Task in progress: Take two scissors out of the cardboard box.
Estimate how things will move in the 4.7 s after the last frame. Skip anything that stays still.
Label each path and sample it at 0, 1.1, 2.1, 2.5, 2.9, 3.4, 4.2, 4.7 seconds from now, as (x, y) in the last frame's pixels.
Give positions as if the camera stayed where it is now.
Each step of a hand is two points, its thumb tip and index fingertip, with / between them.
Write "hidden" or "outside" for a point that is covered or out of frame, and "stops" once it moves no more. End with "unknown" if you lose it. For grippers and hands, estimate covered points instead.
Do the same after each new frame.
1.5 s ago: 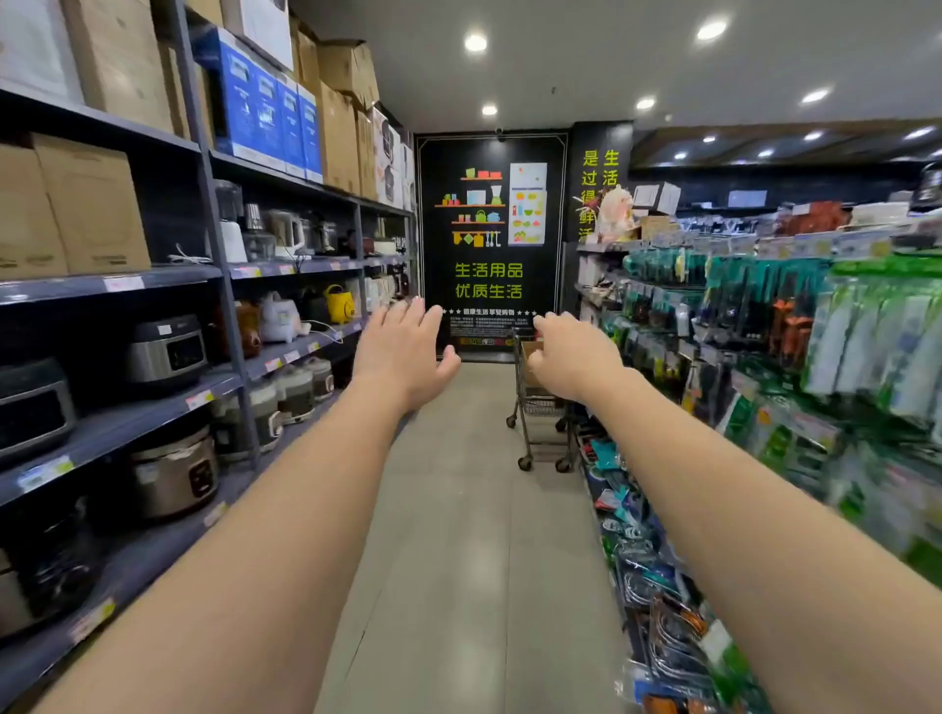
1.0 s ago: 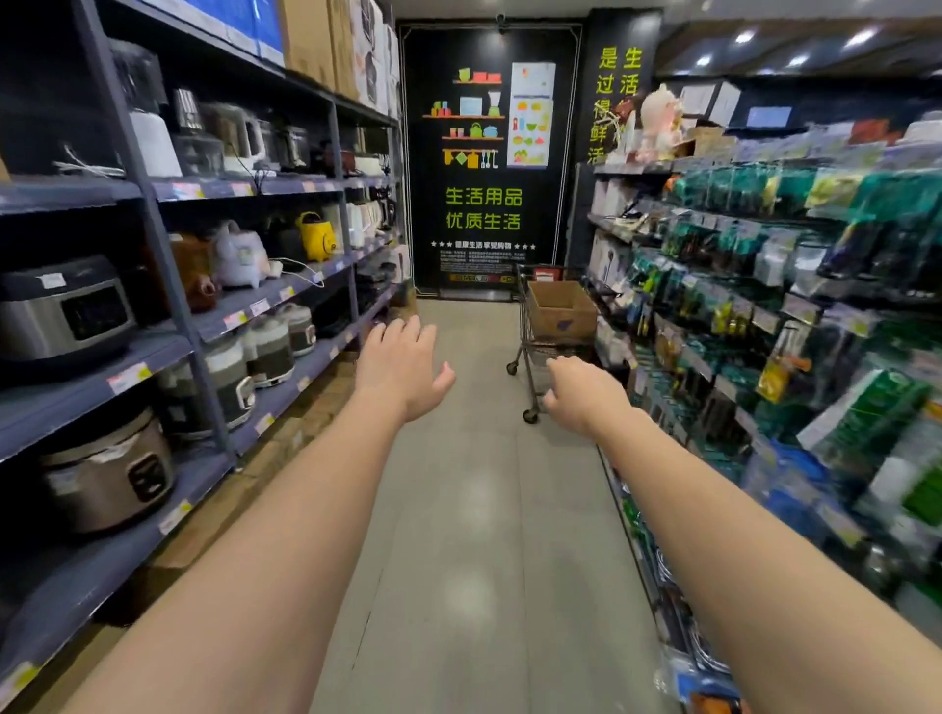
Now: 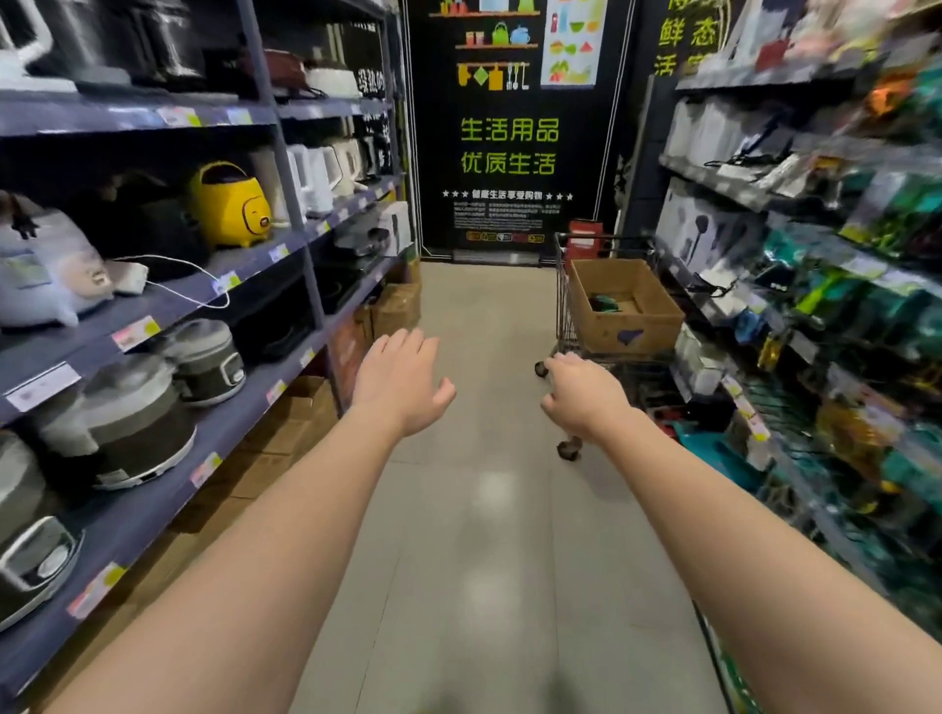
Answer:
left hand: (448, 378)/(429, 349) (518, 234)/(514, 229) (586, 247)/(589, 248) (596, 264)/(601, 266) (596, 274)/(601, 276) (592, 284)/(598, 287) (594, 301)/(603, 301) (597, 301)/(609, 295)
right hand: (549, 394)/(551, 376) (567, 247)/(573, 246) (604, 272)/(609, 277) (604, 286)/(607, 293) (601, 292)/(605, 300) (598, 303)/(600, 305) (607, 310)/(609, 314) (608, 311)/(610, 315)

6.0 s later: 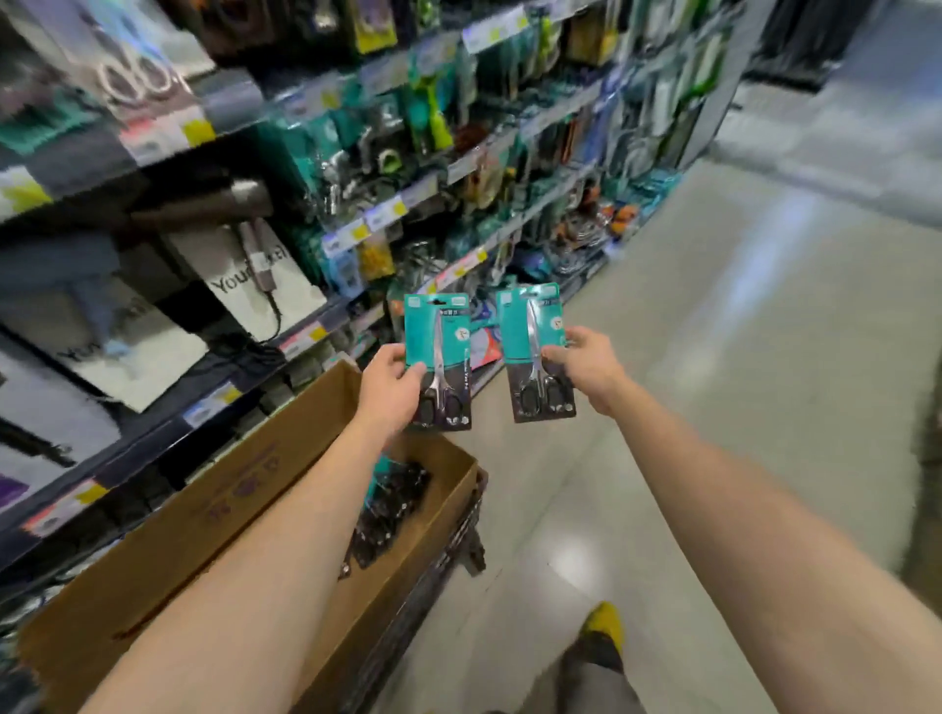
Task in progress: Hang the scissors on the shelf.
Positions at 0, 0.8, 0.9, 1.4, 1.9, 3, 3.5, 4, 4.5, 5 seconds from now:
scissors in teal and black pack: (536, 352) (662, 148) (652, 128) (614, 87) (609, 66) (591, 59) (590, 50) (587, 48) (572, 43) hidden
scissors in teal and black pack: (439, 361) (589, 150) (585, 133) (570, 88) (600, 65) (598, 53) (602, 50) (604, 47) (603, 49) (596, 49)
left hand: (421, 365)/(417, 354) (572, 152)/(573, 146) (568, 133)/(568, 130) (557, 91)/(554, 88) (588, 65)/(585, 66) (585, 58)/(586, 56) (591, 55)/(591, 54) (592, 53)/(592, 51) (591, 54)/(588, 52) (585, 53)/(583, 51)
right hand: (543, 360)/(540, 349) (670, 140)/(668, 135) (659, 119)/(658, 112) (621, 75)/(619, 76) (619, 54)/(615, 55) (603, 44)/(595, 46) (601, 32)/(593, 31) (598, 25)/(590, 28) (581, 22)/(579, 26) (592, 37)/(582, 42)

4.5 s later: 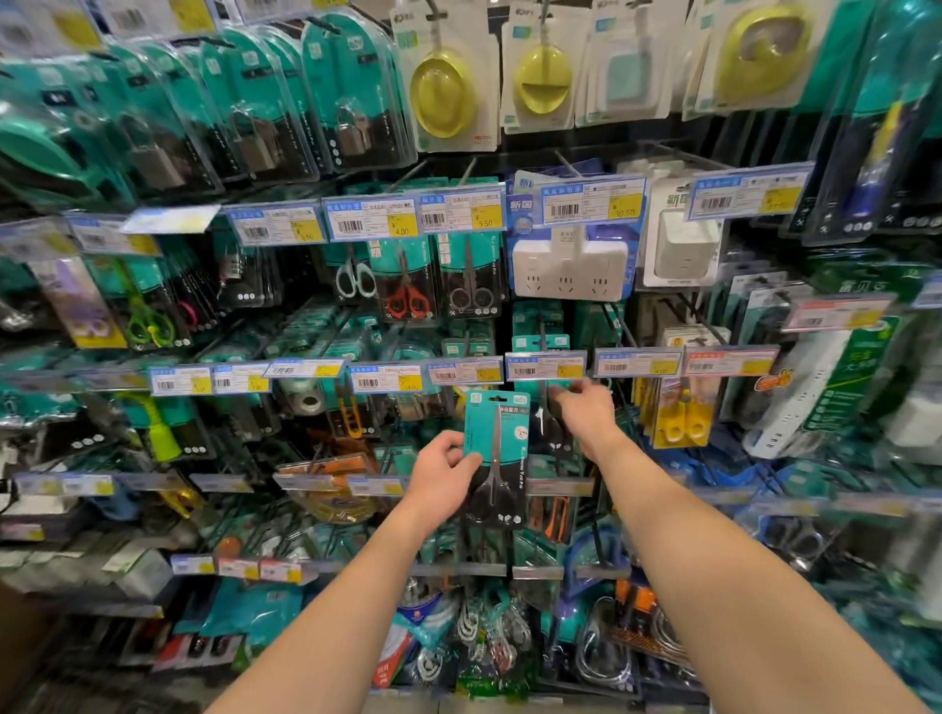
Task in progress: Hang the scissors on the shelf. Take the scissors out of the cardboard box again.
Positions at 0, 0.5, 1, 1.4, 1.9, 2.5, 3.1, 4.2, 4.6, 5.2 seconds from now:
scissors in teal and black pack: (496, 456) (512, 445) (536, 424) (539, 417) (538, 394) (530, 376) hidden hidden hidden hidden
left hand: (476, 451)/(479, 444) (494, 439)/(496, 434) (519, 418)/(522, 410) (521, 408)/(519, 396) (512, 424)/(500, 402) (420, 500)/(414, 476) outside outside outside outside
right hand: (552, 384)/(558, 385) (547, 417)/(546, 411) (556, 427)/(547, 416) (560, 414)/(551, 402) (558, 388)/(564, 384) (485, 482)/(484, 463) outside outside outside outside

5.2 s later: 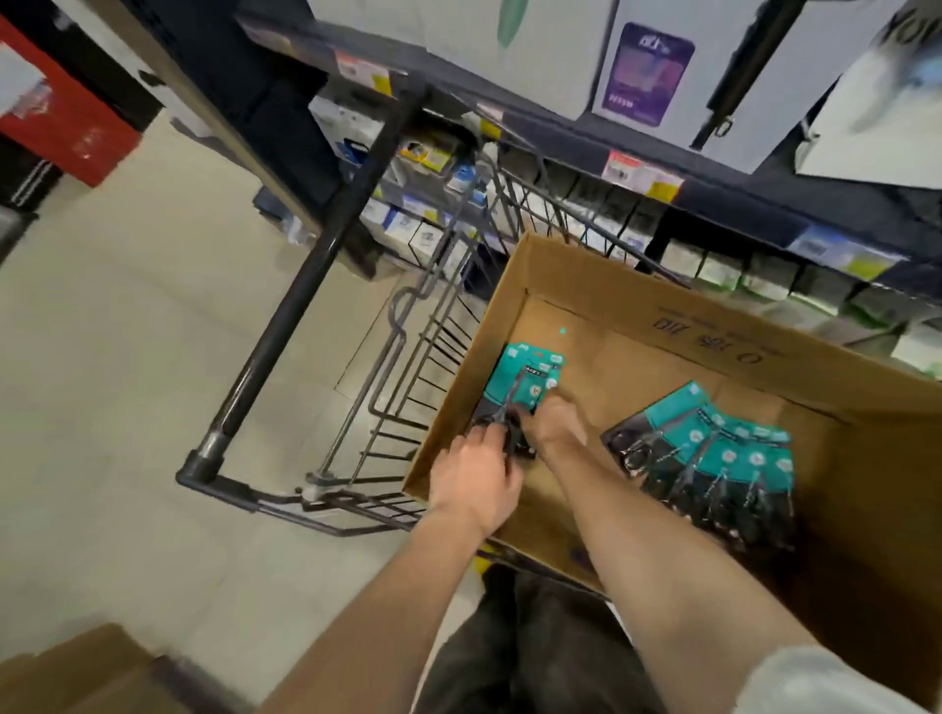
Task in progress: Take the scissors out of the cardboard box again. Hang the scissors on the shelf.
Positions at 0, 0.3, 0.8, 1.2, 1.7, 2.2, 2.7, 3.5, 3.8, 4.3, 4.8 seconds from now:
scissors in teal and black pack: (524, 395) (530, 397) (577, 399) (593, 412) (636, 435) (916, 664) outside hidden hidden hidden hidden
scissors in teal and black pack: hidden hidden (536, 390) (534, 396) (577, 421) (762, 562) outside hidden hidden hidden hidden
left hand: (518, 452)/(504, 427) (529, 439)/(516, 417) (541, 420)/(515, 389) (533, 419)/(500, 380) (567, 423)/(573, 410) (744, 565)/(748, 532) outside unknown
right hand: (514, 402)/(537, 408) (527, 406)/(538, 405) (582, 405)/(585, 394) (597, 418)/(597, 411) (646, 445)/(647, 434) (925, 695)/(925, 673) outside unknown

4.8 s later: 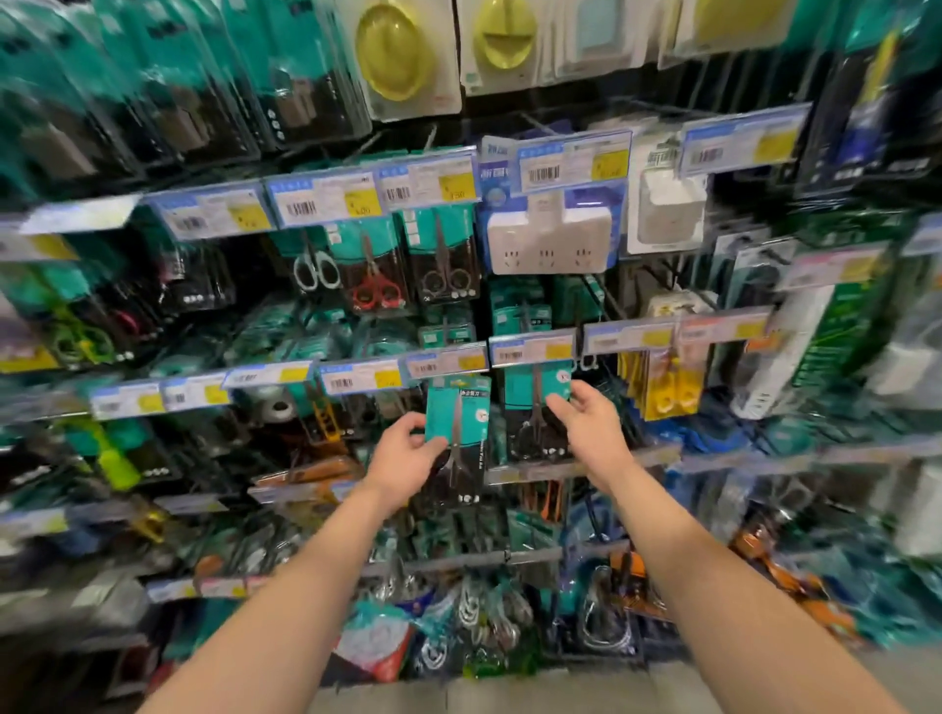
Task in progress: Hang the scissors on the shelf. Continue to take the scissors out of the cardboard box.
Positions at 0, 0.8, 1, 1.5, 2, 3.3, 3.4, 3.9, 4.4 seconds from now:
scissors in teal and black pack: (537, 408) (532, 406) (534, 382) hidden hidden hidden hidden hidden hidden
scissors in teal and black pack: (456, 440) (467, 445) (477, 443) (512, 424) (527, 405) (524, 369) (524, 369) hidden hidden
left hand: (444, 437)/(442, 432) (453, 440)/(449, 433) (464, 439)/(461, 433) (496, 416)/(494, 405) (513, 398)/(509, 385) (429, 477)/(426, 453) (371, 509)/(367, 485) outside outside
right hand: (550, 399)/(545, 389) (542, 385)/(541, 378) (545, 369)/(550, 366) (522, 444)/(514, 428) (543, 416)/(537, 413) (473, 476)/(471, 450) (413, 505)/(412, 479) outside outside

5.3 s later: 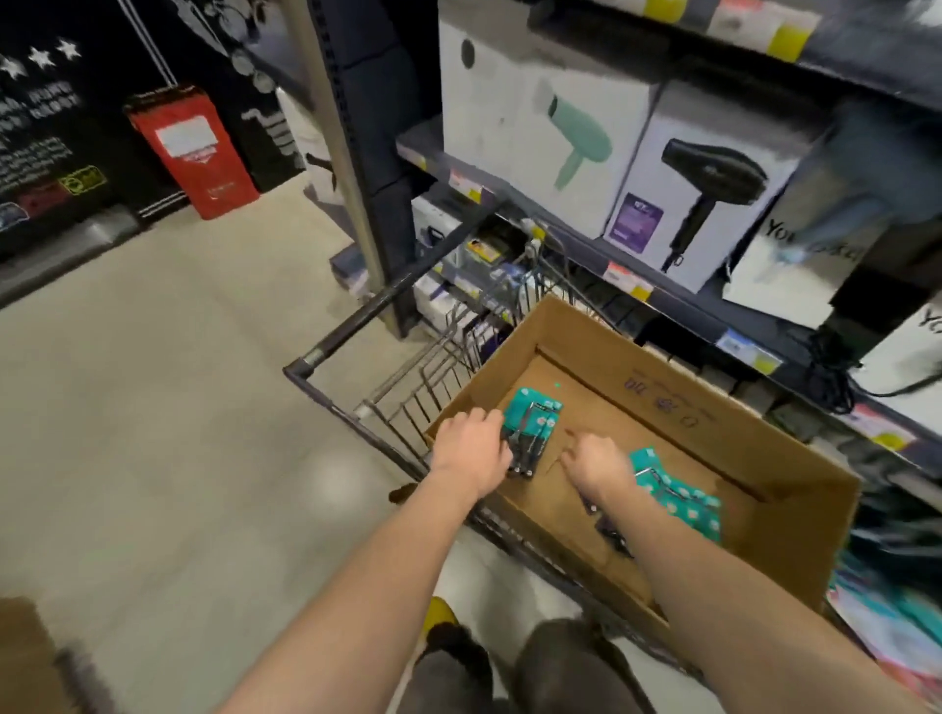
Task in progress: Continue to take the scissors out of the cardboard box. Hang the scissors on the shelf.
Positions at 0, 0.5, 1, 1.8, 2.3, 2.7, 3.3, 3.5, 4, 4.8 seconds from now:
scissors in teal and black pack: (531, 433) (531, 433) (530, 425) (597, 450) (608, 466) (630, 491) outside outside hidden hidden
scissors in teal and black pack: hidden hidden hidden (558, 437) (562, 444) (572, 449) (816, 584) outside hidden hidden
left hand: (508, 439)/(496, 420) (516, 431)/(509, 416) (515, 438)/(510, 423) (557, 446)/(544, 429) (547, 444)/(548, 434) (557, 445)/(562, 433) (790, 562)/(806, 532) outside unknown
right hand: (567, 449)/(564, 429) (541, 435)/(544, 435) (525, 430)/(537, 429) (599, 456)/(604, 449) (612, 472)/(615, 466) (637, 494)/(646, 495) outside outside unknown

